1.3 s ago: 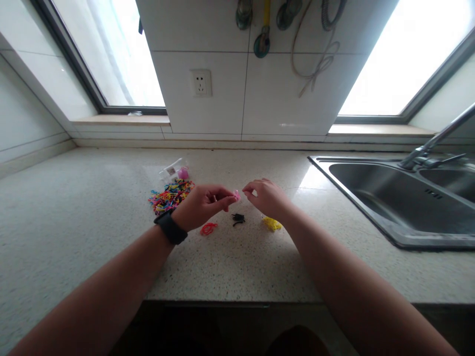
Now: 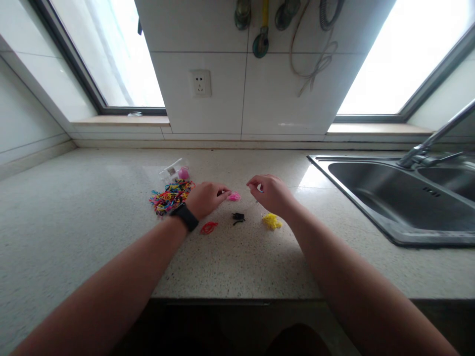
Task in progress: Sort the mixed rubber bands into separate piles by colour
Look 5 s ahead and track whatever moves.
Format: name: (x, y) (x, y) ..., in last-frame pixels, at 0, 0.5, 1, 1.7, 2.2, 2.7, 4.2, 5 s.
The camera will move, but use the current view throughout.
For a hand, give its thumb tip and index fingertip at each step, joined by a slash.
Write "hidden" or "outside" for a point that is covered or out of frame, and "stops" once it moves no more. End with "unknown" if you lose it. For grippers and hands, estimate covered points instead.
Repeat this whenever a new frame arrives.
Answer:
left hand: (232, 193)/(231, 194) (235, 205)/(238, 203) (193, 180)/(197, 178) (201, 199)/(202, 195) (203, 199)/(201, 200) (203, 195)/(203, 196) (199, 202)/(198, 202) (202, 201)/(203, 201)
right hand: (252, 186)/(248, 187) (258, 184)/(253, 185) (260, 185)/(255, 186) (259, 188)/(255, 191) (258, 189)/(254, 192) (258, 190)/(254, 192) (255, 194)/(252, 197) (255, 194)/(251, 197)

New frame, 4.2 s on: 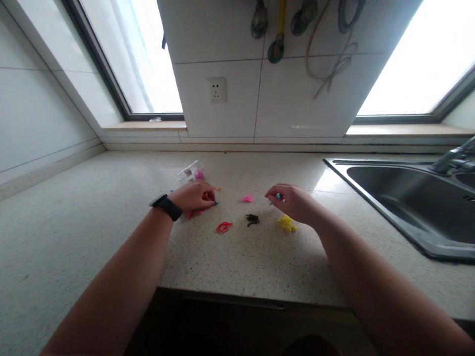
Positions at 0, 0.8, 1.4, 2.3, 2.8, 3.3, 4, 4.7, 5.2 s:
blue rubber band: (216, 204) (219, 203) (220, 203) hidden hidden (261, 197) (261, 192) stops
left hand: (214, 203)/(213, 203) (217, 202)/(217, 202) (219, 203)/(217, 204) (259, 200)/(256, 202) (259, 203)/(256, 203) (260, 201)/(257, 201) (259, 197)/(257, 198) (259, 193)/(257, 196) (257, 192)/(257, 195)
right hand: (269, 197)/(266, 199) (269, 197)/(265, 199) (269, 197)/(265, 200) (259, 198)/(259, 201) (260, 200)/(260, 202) (265, 194)/(266, 197) (265, 197)/(266, 197) (269, 194)/(269, 196) (274, 187)/(273, 193)

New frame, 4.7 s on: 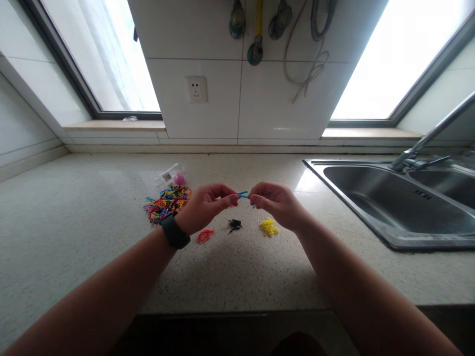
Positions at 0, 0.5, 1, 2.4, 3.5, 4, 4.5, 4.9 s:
blue rubber band: (242, 193) (243, 193) (245, 207) (244, 203) (250, 207) (260, 197) hidden hidden
blue rubber band: (246, 197) (251, 196) (253, 197) (260, 191) hidden hidden hidden hidden
left hand: (239, 198)/(238, 200) (237, 197)/(238, 200) (240, 208)/(242, 206) (240, 205)/(241, 204) (246, 208)/(245, 208) (262, 197)/(259, 198) (240, 201)/(239, 203) (199, 217)/(203, 218)
right hand: (249, 198)/(249, 200) (254, 191)/(253, 197) (254, 190)/(253, 196) (262, 192)/(262, 194) (267, 186)/(267, 190) (271, 183)/(269, 187) (269, 185)/(268, 189) (253, 204)/(247, 202)

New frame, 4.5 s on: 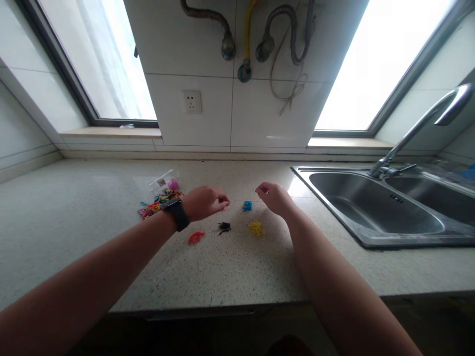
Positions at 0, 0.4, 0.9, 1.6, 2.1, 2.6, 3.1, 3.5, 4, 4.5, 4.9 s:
left hand: (229, 205)/(229, 206) (191, 220)/(195, 221) (193, 222)/(196, 224) (192, 220)/(196, 223) (192, 219)/(195, 222) (193, 221)/(197, 223) (195, 230)/(200, 231) (193, 226)/(197, 228) (167, 195)/(171, 196) (154, 205)/(159, 202) (156, 207)/(161, 205)
right hand: (258, 190)/(257, 194) (241, 208)/(236, 205) (228, 236)/(221, 239) (249, 192)/(245, 193) (250, 187)/(247, 188) (251, 190)/(248, 191) (251, 194)/(248, 196) stops

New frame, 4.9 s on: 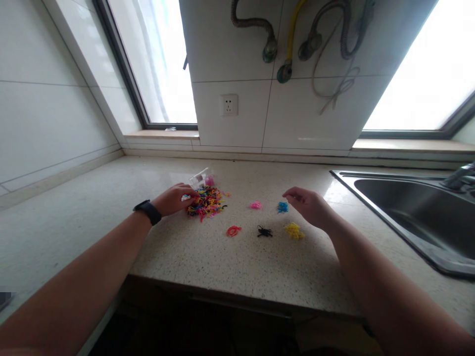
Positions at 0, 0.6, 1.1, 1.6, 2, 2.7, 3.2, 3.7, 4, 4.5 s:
left hand: (197, 200)/(200, 199) (200, 202)/(206, 199) (201, 195)/(203, 195) (199, 190)/(199, 189) (201, 190)/(198, 192) (202, 194)/(201, 190) (203, 199)/(206, 194) (202, 197)/(206, 194) (205, 189)/(206, 187) (245, 191)/(246, 187)
right hand: (286, 197)/(284, 198) (285, 198)/(283, 200) (284, 198)/(282, 201) (284, 200)/(282, 202) (283, 200)/(281, 202) (283, 201)/(281, 203) (283, 201)/(281, 203) (283, 201)/(281, 204) (282, 201)/(281, 204) (278, 201)/(274, 202)

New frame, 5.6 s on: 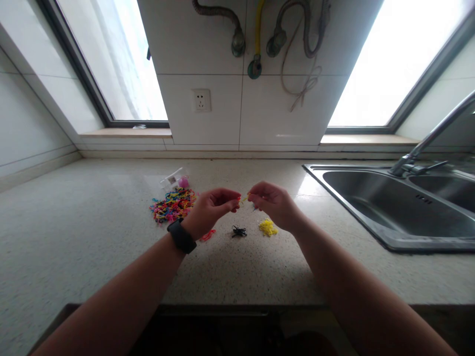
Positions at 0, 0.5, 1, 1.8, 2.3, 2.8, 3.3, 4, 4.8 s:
yellow rubber band: (246, 198) (248, 199) (252, 195) (256, 197) (258, 207) (269, 223) hidden hidden hidden
left hand: (240, 204)/(239, 198) (236, 200)/(238, 195) (235, 199)/(237, 197) (235, 198)/(237, 196) (234, 198)/(236, 196) (236, 201)/(237, 198) (238, 202)/(239, 199) (239, 210)/(239, 201) (230, 199)/(231, 188)
right hand: (248, 197)/(250, 197) (250, 197)/(251, 197) (253, 195)/(253, 197) (258, 195)/(257, 198) (259, 207)/(260, 209) (274, 222)/(274, 224) (260, 208)/(261, 210) (247, 205)/(251, 206) (251, 201)/(255, 202)

